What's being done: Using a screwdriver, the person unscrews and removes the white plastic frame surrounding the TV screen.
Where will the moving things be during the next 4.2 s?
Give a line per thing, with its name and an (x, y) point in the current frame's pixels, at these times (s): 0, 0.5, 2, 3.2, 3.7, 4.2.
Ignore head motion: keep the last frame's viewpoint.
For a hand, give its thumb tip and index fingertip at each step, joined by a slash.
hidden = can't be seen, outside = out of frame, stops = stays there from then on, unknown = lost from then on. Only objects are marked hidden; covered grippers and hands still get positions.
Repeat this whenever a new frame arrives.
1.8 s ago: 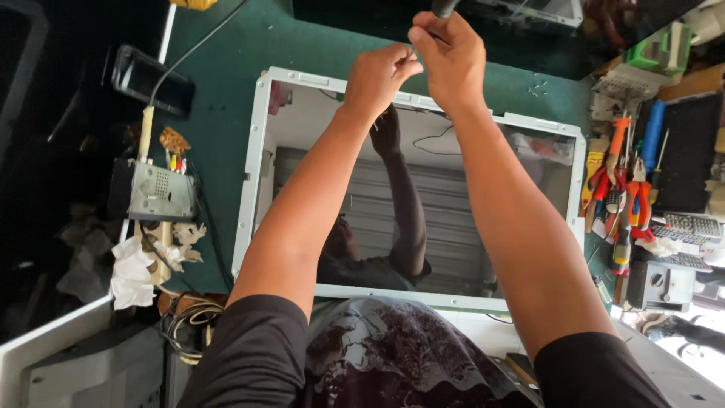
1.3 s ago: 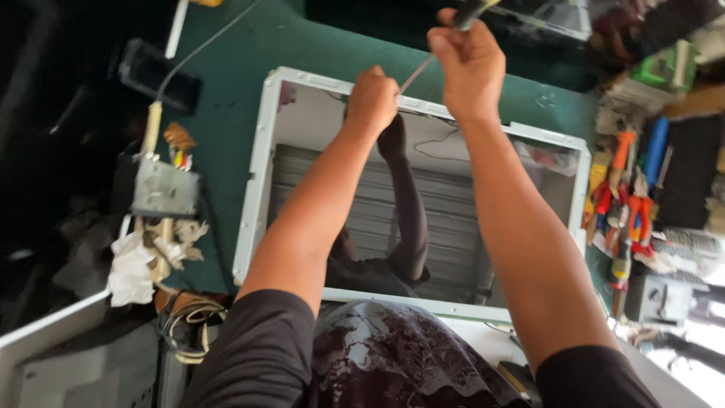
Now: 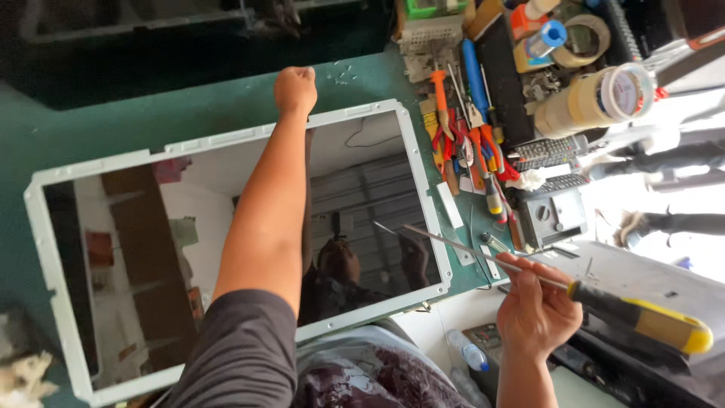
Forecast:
yellow and black screwdriver: (578, 292) (402, 236) outside outside outside (122, 360)
left hand: (309, 73)/(314, 83) (200, 305)/(205, 294) outside (110, 388)/(101, 388) (112, 383)/(107, 385) (79, 407)/outside
right hand: (527, 272)/(533, 268) (368, 247)/(378, 252) outside outside outside (96, 389)/(90, 384)

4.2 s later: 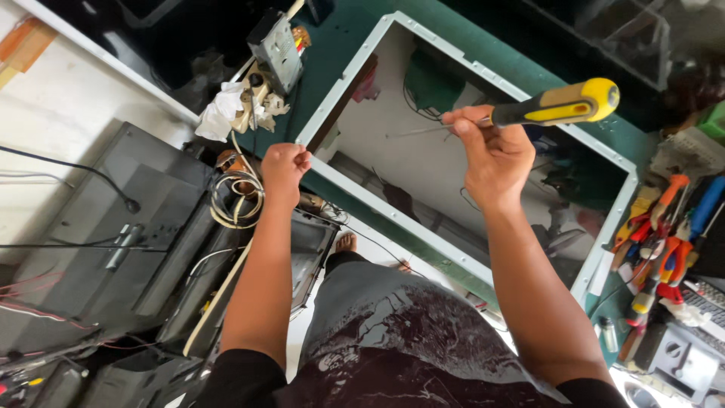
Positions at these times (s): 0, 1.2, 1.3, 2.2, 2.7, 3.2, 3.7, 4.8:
yellow and black screwdriver: (504, 114) (318, 37) (319, 38) (312, 36) (305, 31) (303, 34) (304, 30) outside
left hand: (299, 149)/(296, 151) (309, 127)/(319, 108) (310, 127)/(320, 109) (327, 93)/(310, 90) (328, 113)/(316, 109) (316, 119)/(312, 116) (321, 124)/(316, 119) (308, 118)/(309, 121)
right hand: (456, 120)/(463, 114) (306, 55)/(322, 65) (307, 55)/(321, 64) (302, 51)/(309, 56) (299, 51)/(315, 57) (293, 58)/(308, 43) (298, 51)/(305, 43) outside

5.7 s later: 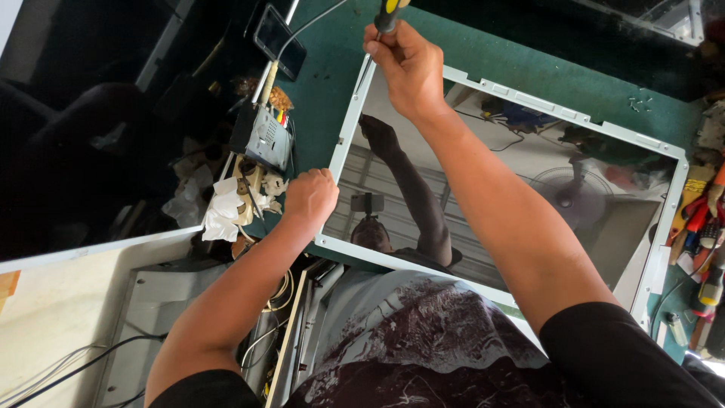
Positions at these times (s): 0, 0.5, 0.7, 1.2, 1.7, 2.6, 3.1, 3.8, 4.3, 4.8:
yellow and black screwdriver: (384, 25) (384, 27) (383, 27) (373, 20) (367, 18) (365, 17) outside (375, 28) (651, 179) outside
left hand: (324, 183)/(321, 187) (325, 182)/(322, 187) (327, 181)/(322, 186) (327, 181)/(320, 188) (327, 184)/(322, 187) (324, 149)/(327, 157) (330, 113)/(331, 108) (357, 103)/(359, 94) (385, 83)/(389, 85) (575, 93)/(586, 98)
right hand: (372, 47)/(371, 39) (372, 48)/(372, 44) (371, 50)/(373, 49) (362, 44)/(367, 42) (351, 38)/(367, 40) (346, 39)/(353, 29) (346, 39)/(350, 20) (359, 50)/(364, 38) (583, 142)/(592, 135) outside

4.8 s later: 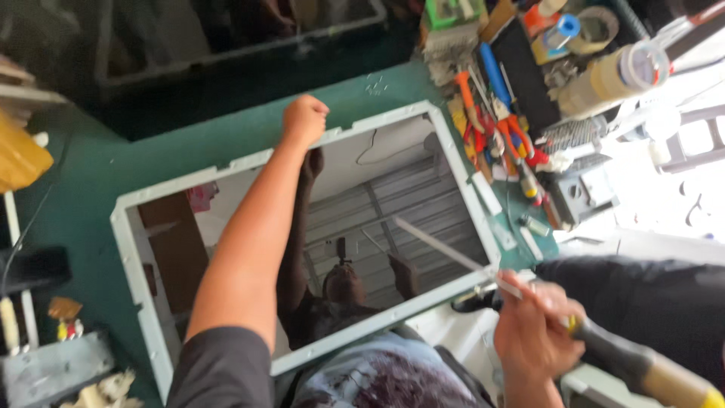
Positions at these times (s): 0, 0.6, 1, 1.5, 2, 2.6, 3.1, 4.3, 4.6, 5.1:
yellow and black screwdriver: (578, 326) (604, 300) (543, 286) (567, 291) (515, 221) (114, 158) (45, 162) (40, 159) (29, 153) (17, 140)
left hand: (315, 115)/(326, 112) (344, 100)/(358, 88) (312, 119)/(325, 102) (349, 99)/(371, 88) (292, 149)/(299, 133) (98, 233)/(101, 217) (123, 189)/(127, 182) (108, 173)/(94, 176) (96, 168)/(84, 165) (88, 169)/(86, 159)
right hand: (523, 304)/(547, 306) (550, 288)/(569, 285) (495, 277)/(509, 272) (520, 278)/(533, 272) (474, 221)/(486, 219) (100, 185)/(108, 173) (46, 174)/(52, 173) (48, 172)/(79, 167) (37, 176)/(43, 168) (32, 171)/(26, 160)

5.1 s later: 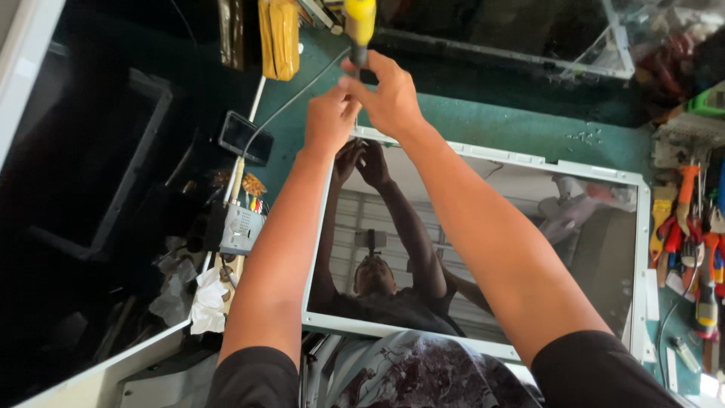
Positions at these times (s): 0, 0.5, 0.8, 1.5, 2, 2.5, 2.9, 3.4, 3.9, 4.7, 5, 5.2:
yellow and black screwdriver: (358, 54) (359, 63) (365, 56) (363, 70) (552, 109) (685, 325) (718, 396) (665, 365) (698, 310) (659, 320) stops
TV screen with white frame: (478, 244) (478, 244) (478, 244) (478, 244) (478, 244) (478, 244) (478, 244) (478, 244) (478, 244) (463, 253) stops
left hand: (361, 97)/(361, 88) (352, 130)/(356, 125) (352, 130)/(354, 129) (355, 133)/(353, 130) (355, 126)/(356, 129) (467, 125)/(471, 125) (538, 133)/(542, 134) (511, 145)/(511, 140) (328, 249)/(328, 242) (307, 279)/(294, 267) (286, 294)/(278, 290) (298, 295)/(292, 290)
right hand: (349, 82)/(349, 72) (352, 87)/(352, 72) (355, 84)/(357, 62) (347, 95)/(360, 79) (507, 109)/(506, 99) (648, 294)/(661, 298) (673, 366)/(693, 367) (666, 361)/(656, 341) (683, 329)/(694, 313) (669, 321)/(672, 312) (651, 349)/(643, 344) (641, 348)/(648, 358)

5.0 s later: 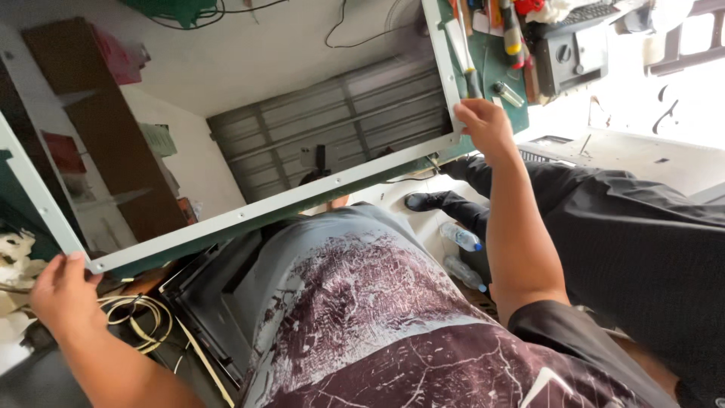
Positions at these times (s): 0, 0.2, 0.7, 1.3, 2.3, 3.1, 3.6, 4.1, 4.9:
TV screen with white frame: (227, 96) (224, 100) (242, 111) (252, 111) (272, 100) (279, 96) (281, 98) (279, 97) (259, 92)
left hand: (76, 253)/(69, 253) (85, 246)/(81, 244) (79, 247)/(66, 247) (100, 245)/(89, 246) (211, 227)/(220, 221) (202, 228)/(221, 227) (116, 267)/(139, 259) (115, 257)/(130, 250) (83, 259)/(114, 263)
right hand: (459, 105)/(458, 105) (449, 110)/(461, 116) (446, 115)/(459, 106) (441, 111)/(455, 124) (439, 105)/(450, 107) (444, 98)/(454, 99) (446, 104)/(455, 106) (446, 106)/(456, 107) (451, 107)/(462, 112)

